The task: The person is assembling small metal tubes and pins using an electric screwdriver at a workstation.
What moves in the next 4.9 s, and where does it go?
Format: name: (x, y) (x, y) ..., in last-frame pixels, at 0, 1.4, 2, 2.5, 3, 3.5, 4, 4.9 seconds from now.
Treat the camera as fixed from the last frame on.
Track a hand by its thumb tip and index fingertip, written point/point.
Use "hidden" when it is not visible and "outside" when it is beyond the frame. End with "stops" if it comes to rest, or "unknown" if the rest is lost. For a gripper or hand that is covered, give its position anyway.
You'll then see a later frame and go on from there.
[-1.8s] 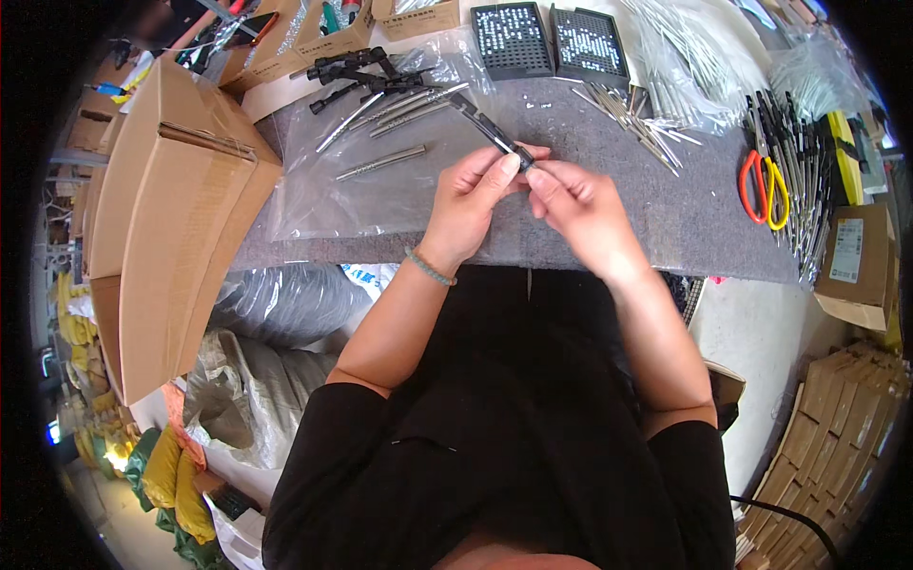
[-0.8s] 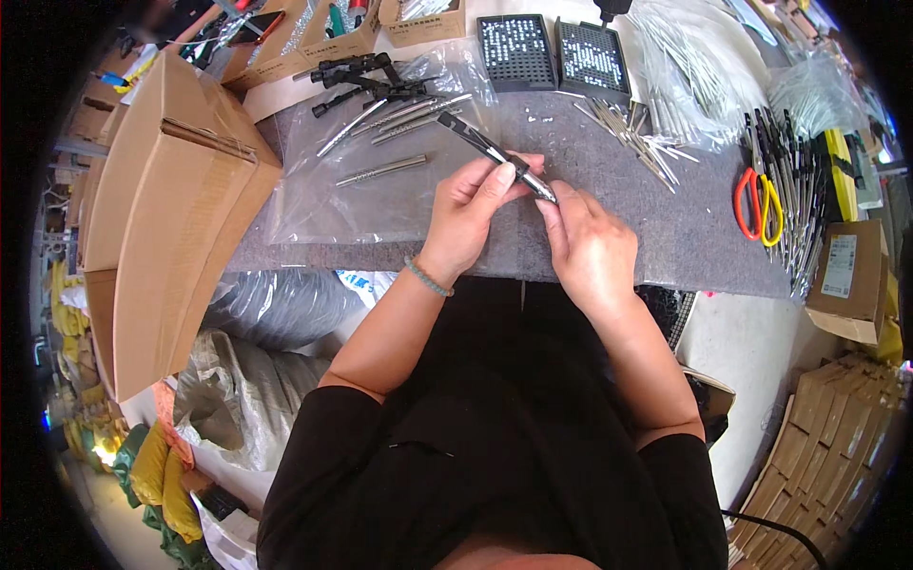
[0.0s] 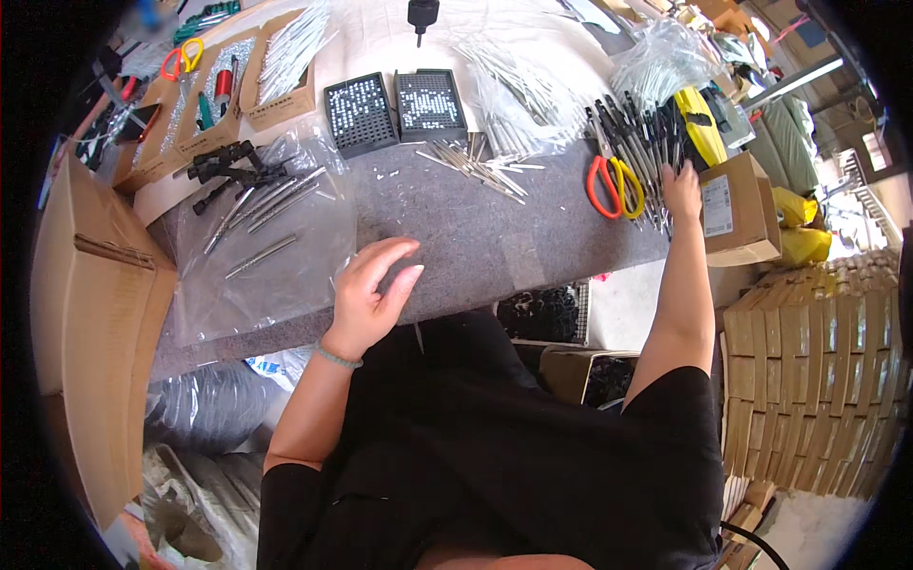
pair of thin white strips: hidden hidden hidden hidden (527, 85) (423, 141) (402, 140) (405, 137)
left hand: (417, 272)/(411, 248) (309, 249)/(302, 237) (315, 252)/(309, 237) (338, 250)/(332, 234) (351, 243)/(346, 228) (408, 138)/(426, 138) (374, 129)/(385, 121) (370, 130)/(379, 122)
right hand: (664, 167)/(688, 161) (516, 94)/(521, 95) (519, 82)/(522, 80) (502, 78)/(512, 82) (527, 70)/(533, 77) (450, 150)/(442, 160) (428, 163)/(424, 159) (436, 152)/(435, 146)

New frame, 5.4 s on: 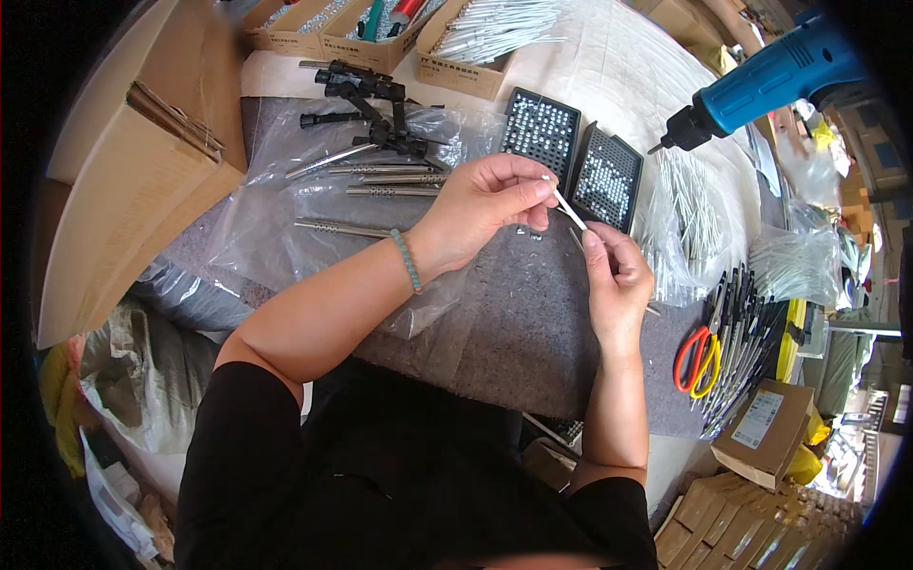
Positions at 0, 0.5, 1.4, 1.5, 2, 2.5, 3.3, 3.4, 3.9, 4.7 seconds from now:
pair of thin white strips: (568, 209) (586, 199) (559, 209) (549, 216) (549, 253) (558, 247) (573, 237) (574, 237) (458, 173) (498, 173)
pair of perforated metal tubes: hidden hidden (473, 164) (477, 167) (514, 221) (525, 208) (520, 197) (522, 197) (539, 229) (555, 230)
left hand: (539, 185)/(552, 181) (496, 152)/(498, 143) (465, 173)/(470, 155) (469, 175)/(475, 161) (502, 228)/(517, 214) (536, 210)/(544, 222) (521, 187)/(533, 201) (520, 187)/(533, 201) (541, 228)/(554, 218) (508, 167)/(552, 179)
right hand: (587, 237)/(588, 230) (609, 241)/(610, 234) (585, 252)/(591, 240) (578, 254)/(583, 243) (542, 265)/(555, 240) (544, 256)/(560, 229) (573, 255)/(573, 236) (574, 254)/(576, 233) (556, 260)/(569, 243) (555, 260)/(566, 238)

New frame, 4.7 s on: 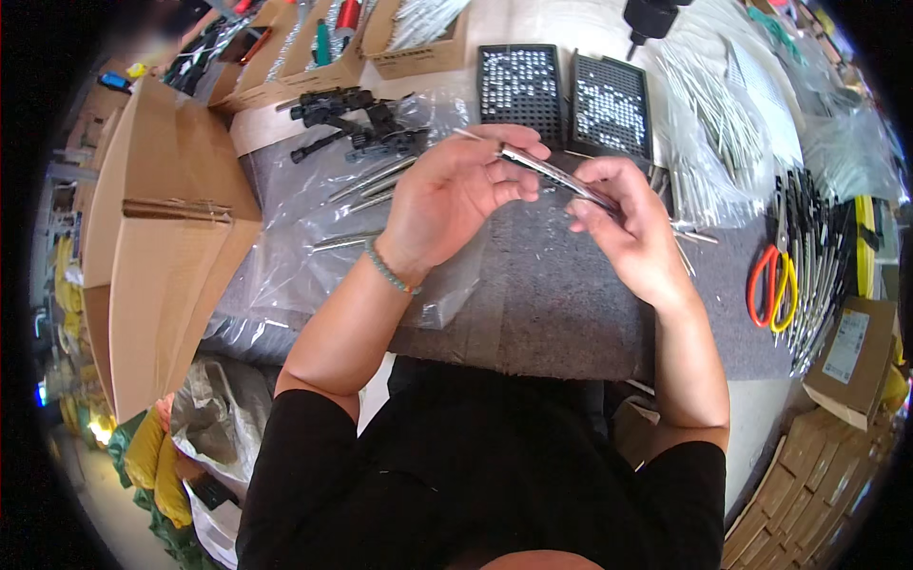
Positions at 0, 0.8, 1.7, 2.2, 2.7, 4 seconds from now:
pair of thin white strips: (476, 138) (424, 121) (421, 137) (422, 150) (430, 218) (439, 217)
pair of perforated metal tubes: (559, 177) (521, 154) (520, 161) (520, 175) (522, 228) (531, 234)
left hand: (476, 129)/(534, 124) (492, 140)/(520, 137) (501, 151)/(520, 144) (556, 227)/(557, 208) (549, 243)/(552, 229) (559, 246)/(568, 236)
right hand: (575, 208)/(579, 182) (586, 202)/(597, 176) (584, 204)/(598, 183) (586, 214)/(593, 197) (569, 250)/(579, 236) (626, 258)/(629, 250)

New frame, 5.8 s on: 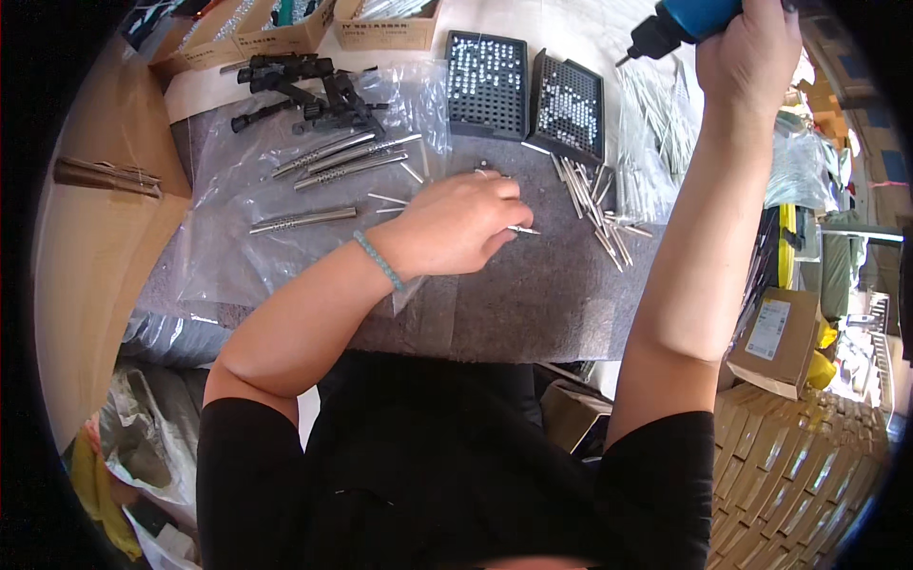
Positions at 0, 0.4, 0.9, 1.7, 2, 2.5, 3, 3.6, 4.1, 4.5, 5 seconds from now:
blue electric screwdriver: (702, 14) (665, 52) (630, 59) (684, 142) (660, 146) (649, 146) (657, 163) stops

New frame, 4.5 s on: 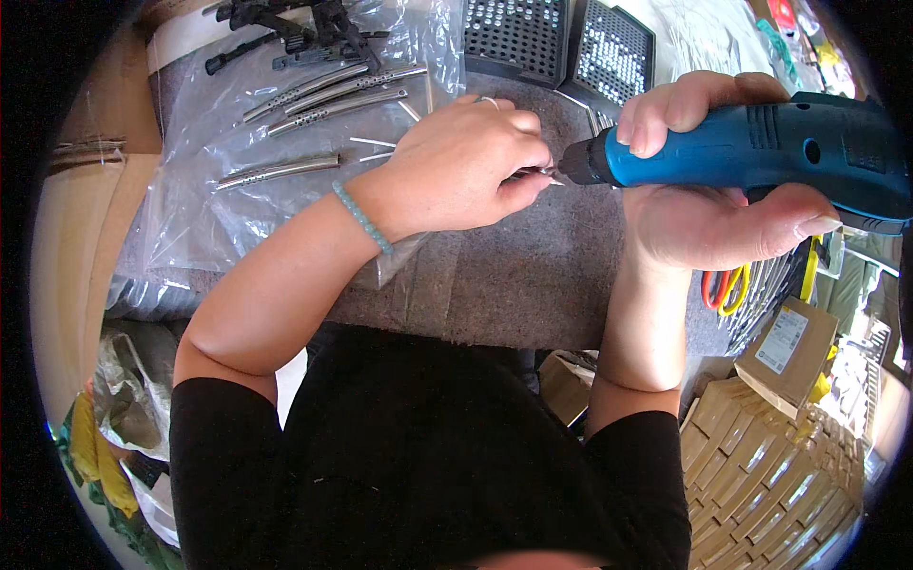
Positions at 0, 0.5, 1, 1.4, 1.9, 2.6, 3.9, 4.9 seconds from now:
blue electric screwdriver: (745, 148) (746, 151) (732, 150) (748, 157) (735, 151) (728, 149) (722, 138) outside
pair of thin white strips: (374, 148) (374, 148) (374, 149) (375, 147) (375, 149) (374, 149) hidden (398, 136)
right hand: (822, 284)/(756, 73) (824, 283)/(756, 76) (808, 280)/(733, 71) (816, 295)/(754, 80) (810, 272)/(739, 72) (806, 276)/(728, 67) (792, 282)/(692, 59) unknown

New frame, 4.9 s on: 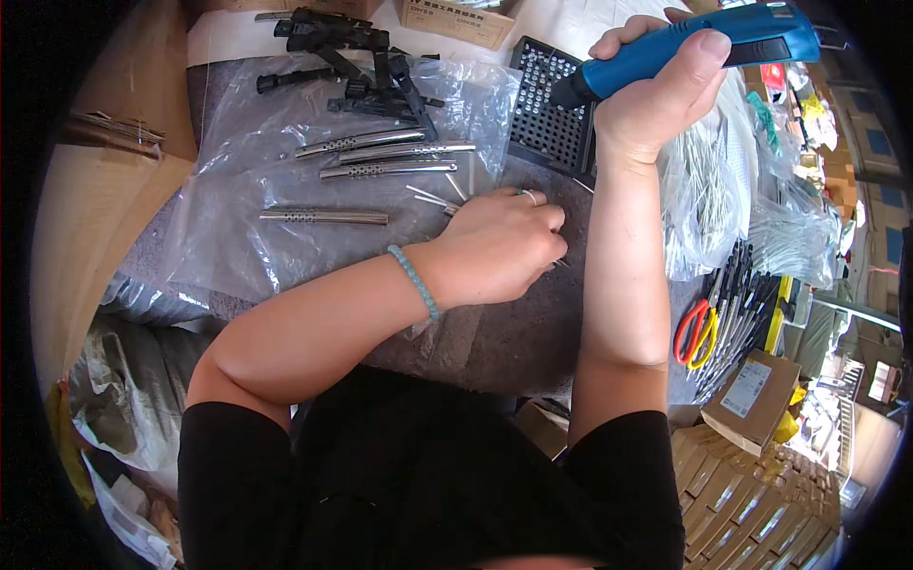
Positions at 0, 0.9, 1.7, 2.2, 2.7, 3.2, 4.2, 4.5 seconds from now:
blue electric screwdriver: (678, 51) (754, 143) (719, 241) (713, 239) (722, 250) (723, 250) (726, 247) (712, 241)
thin metal pin: (561, 262) (569, 258) (560, 243) (558, 243) (563, 252) (564, 251) (559, 253) (556, 249)
left hand: (538, 267)/(542, 256) (552, 258)/(545, 247) (535, 247)/(537, 232) (536, 245)/(540, 232) (546, 255)/(551, 231) (546, 247)/(544, 234) (541, 251)/(540, 235) (534, 250)/(535, 236)
right hand: (732, 38)/(675, 16) (848, 202)/(783, 94) (773, 292)/(709, 171) (763, 289)/(704, 169) (777, 348)/(736, 189) (776, 349)/(736, 193) (770, 342)/(735, 189) (764, 341)/(723, 186)

